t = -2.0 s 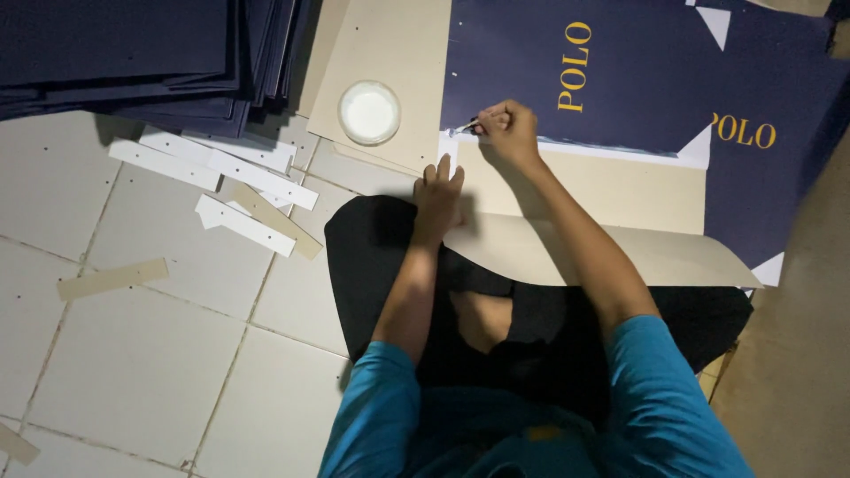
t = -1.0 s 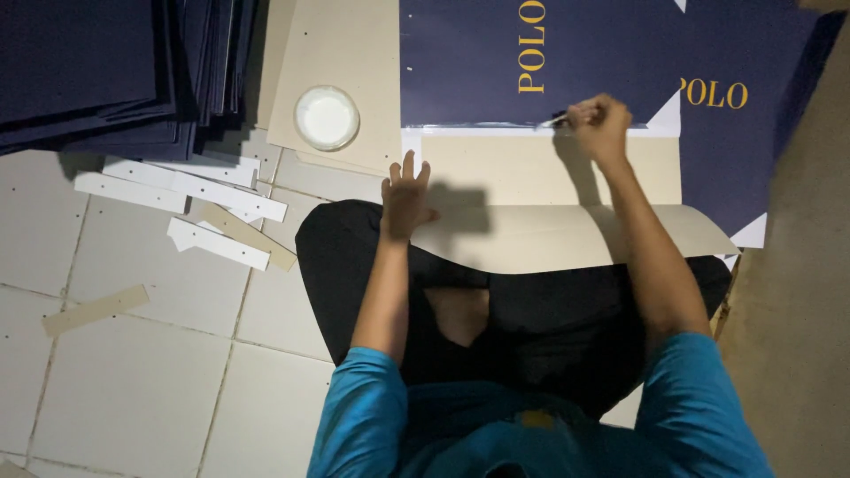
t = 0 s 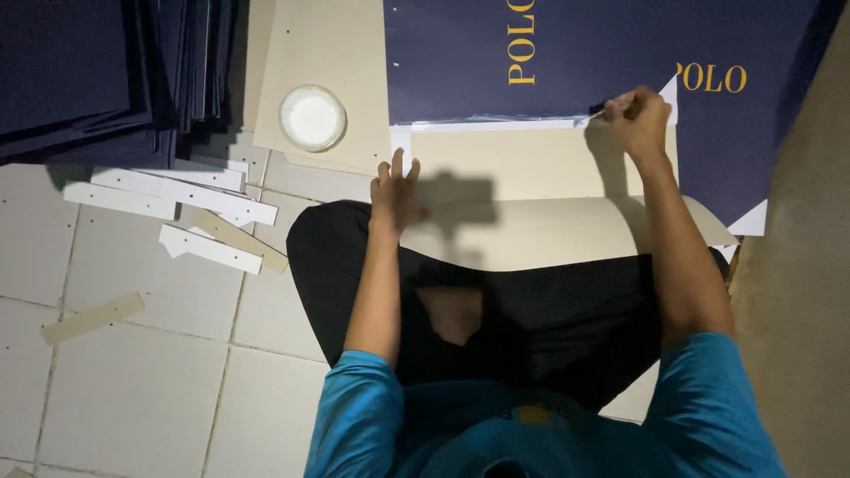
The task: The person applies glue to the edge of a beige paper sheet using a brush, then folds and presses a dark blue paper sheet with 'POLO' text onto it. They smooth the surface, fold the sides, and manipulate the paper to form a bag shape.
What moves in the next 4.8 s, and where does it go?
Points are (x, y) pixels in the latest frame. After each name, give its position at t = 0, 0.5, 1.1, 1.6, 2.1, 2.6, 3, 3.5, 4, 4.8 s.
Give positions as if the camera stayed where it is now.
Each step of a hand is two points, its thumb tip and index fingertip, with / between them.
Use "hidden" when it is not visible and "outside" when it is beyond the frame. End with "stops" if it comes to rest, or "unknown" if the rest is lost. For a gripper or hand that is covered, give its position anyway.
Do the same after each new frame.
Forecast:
small glue brush: (599, 114) (462, 116) (634, 117) (571, 118) (627, 114) (656, 113) (666, 114) (673, 116) (563, 113) (578, 115)
right hand: (609, 105)/(615, 103) (465, 110)/(469, 106) (647, 109)/(654, 110) (583, 111)/(589, 110) (645, 106)/(646, 109) (681, 111)/(676, 111) (682, 108)/(686, 108) (687, 110)/(690, 112) (575, 103)/(581, 109) (586, 102)/(587, 106)

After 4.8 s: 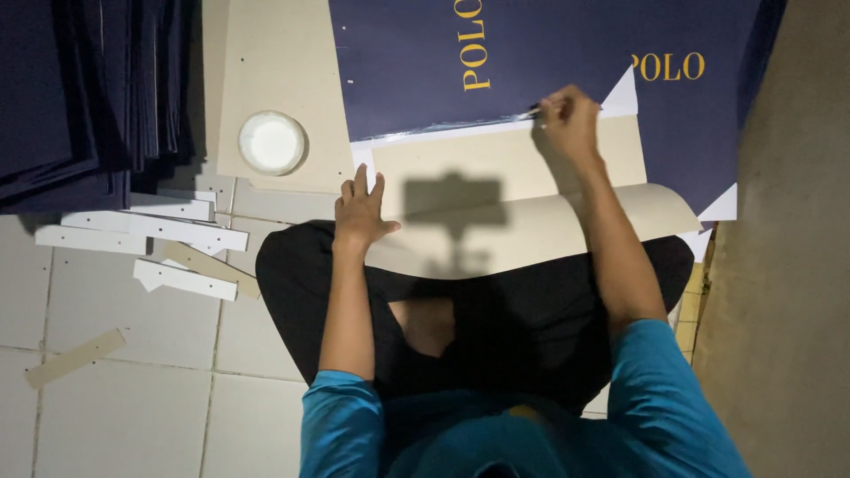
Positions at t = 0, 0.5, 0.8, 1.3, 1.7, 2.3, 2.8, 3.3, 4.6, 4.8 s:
small glue brush: (539, 112) (558, 111) (561, 107) (583, 111) (580, 107) (588, 108) (458, 123) (461, 127) (485, 120) (498, 116)
right hand: (545, 99)/(547, 103) (565, 101)/(566, 103) (574, 97)/(577, 101) (593, 102)/(593, 103) (591, 94)/(594, 102) (597, 99)/(602, 101) (468, 115)/(474, 112) (466, 116)/(472, 114) (486, 112)/(494, 113) (502, 107)/(508, 108)

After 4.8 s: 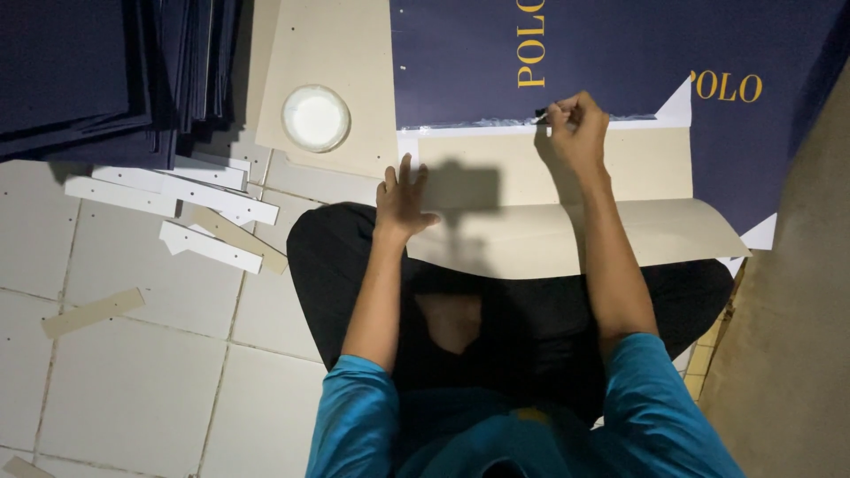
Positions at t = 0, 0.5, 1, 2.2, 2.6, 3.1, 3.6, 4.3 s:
small glue brush: (547, 116) (492, 119) (312, 127) (324, 119) (483, 93) (738, 139) (716, 132) (702, 129)
navy POLO paper bag sheet with beige inside: (543, 101) (549, 104) (540, 110) (547, 107) (551, 103) (532, 116) (524, 120) (524, 118)
left hand: (437, 221)/(423, 170) (447, 223)/(435, 176) (450, 226)/(434, 183) (454, 222)/(436, 177) (439, 222)/(433, 177) (421, 228)/(412, 188) (413, 229)/(418, 183) (414, 228)/(418, 183)
right hand: (553, 107)/(560, 108) (515, 106)/(523, 103) (329, 121)/(331, 114) (352, 101)/(351, 92) (518, 64)/(519, 69) (750, 126)/(753, 133) (710, 125)/(709, 122) (701, 121)/(696, 119)

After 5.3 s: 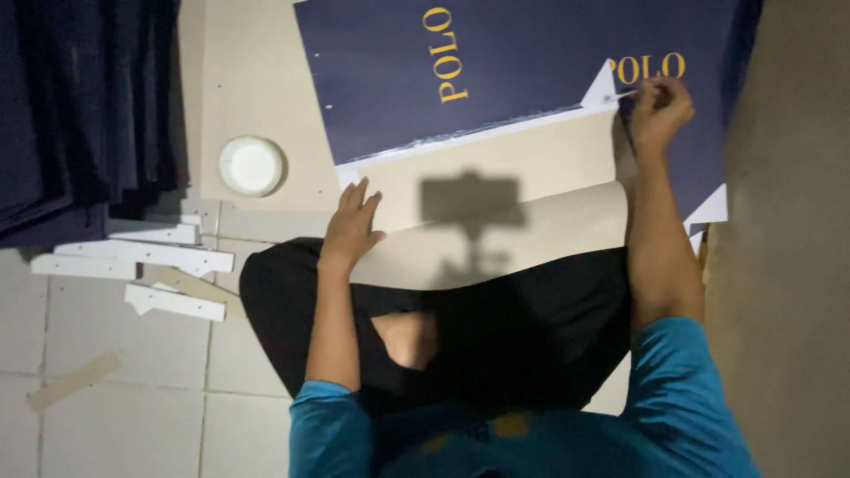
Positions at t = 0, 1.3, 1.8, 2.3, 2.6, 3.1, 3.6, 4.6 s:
small glue brush: (626, 94) (221, 161) stops
navy POLO paper bag sheet with beige inside: (467, 113) (452, 96) (452, 93) (450, 100) (436, 133) (437, 124) (435, 128) (434, 116)
left hand: (381, 235)/(378, 194) (421, 177)/(418, 171) (393, 202)/(391, 169) (449, 215)/(444, 175) (420, 248)/(417, 209) (424, 243)/(435, 214) (428, 226)/(438, 197) (435, 214)/(427, 180)
right hand: (651, 81)/(648, 79) (429, 194)/(442, 188) (594, 148)/(595, 154) (441, 181)/(447, 176) (496, 107)/(508, 81) (352, 80)/(360, 29) (376, 56)/(380, 18) (532, 100)/(533, 75)

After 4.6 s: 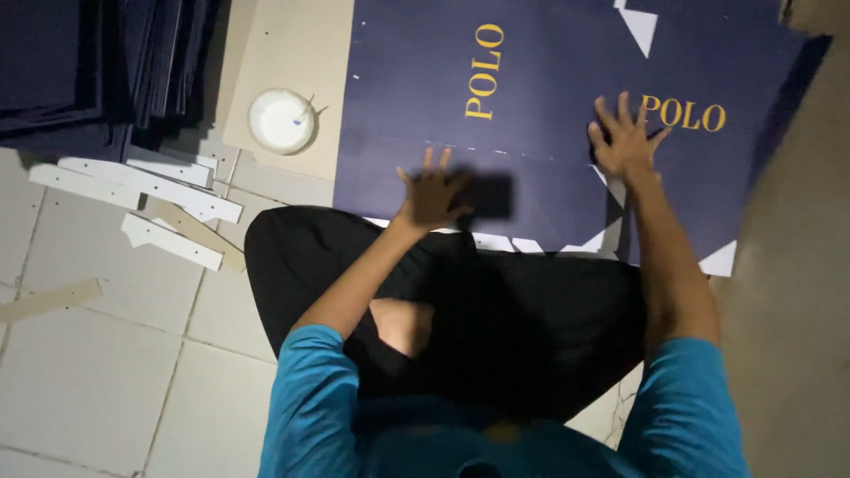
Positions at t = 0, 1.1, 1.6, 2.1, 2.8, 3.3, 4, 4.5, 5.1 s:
navy POLO paper bag sheet with beige inside: (493, 116) (487, 110) (483, 105) (476, 104) (471, 96) (470, 107) (465, 102) (463, 104) (469, 109)
left hand: (470, 211)/(470, 176) (539, 212)/(557, 187) (539, 208)/(554, 183) (535, 206)/(545, 184) (523, 209)/(538, 162) (527, 201)/(532, 181) (521, 205)/(536, 176) (520, 205)/(534, 182) (518, 211)/(515, 207)
right hand: (591, 124)/(597, 100) (570, 155)/(584, 118) (524, 148)/(535, 104) (479, 142)/(485, 90) (419, 130)/(428, 82) (374, 84)/(370, 57) (563, 146)/(571, 117) (516, 155)/(514, 153) (386, 138)/(378, 133)

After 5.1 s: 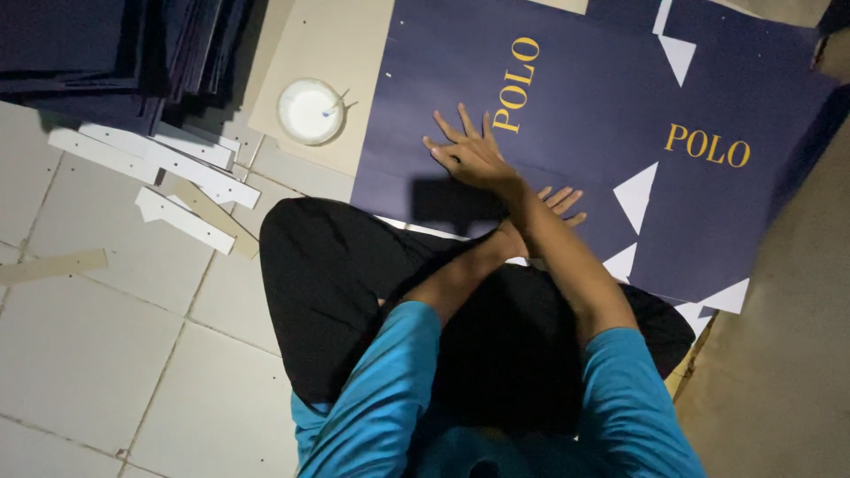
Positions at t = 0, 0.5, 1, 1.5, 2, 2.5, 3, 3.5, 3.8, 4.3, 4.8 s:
navy POLO paper bag sheet with beige inside: (518, 131) (533, 126) (531, 135) (534, 126) (535, 125) (548, 125) stops
left hand: (554, 237)/(552, 233) (513, 217)/(506, 212) (413, 203)/(420, 137) (419, 192)/(424, 129) (420, 193)/(427, 129) (428, 190)/(433, 128) (439, 187)/(436, 129) (437, 174)/(421, 122) stops
right hand: (432, 153)/(423, 147) (478, 124)/(490, 127) (456, 160)/(448, 150) (500, 163)/(503, 147) (447, 134)/(455, 131) (589, 177)/(606, 170) (500, 179)/(522, 140) (432, 153)/(422, 125) (425, 156)/(414, 130) (579, 202)/(572, 183) (656, 228)/(653, 203)

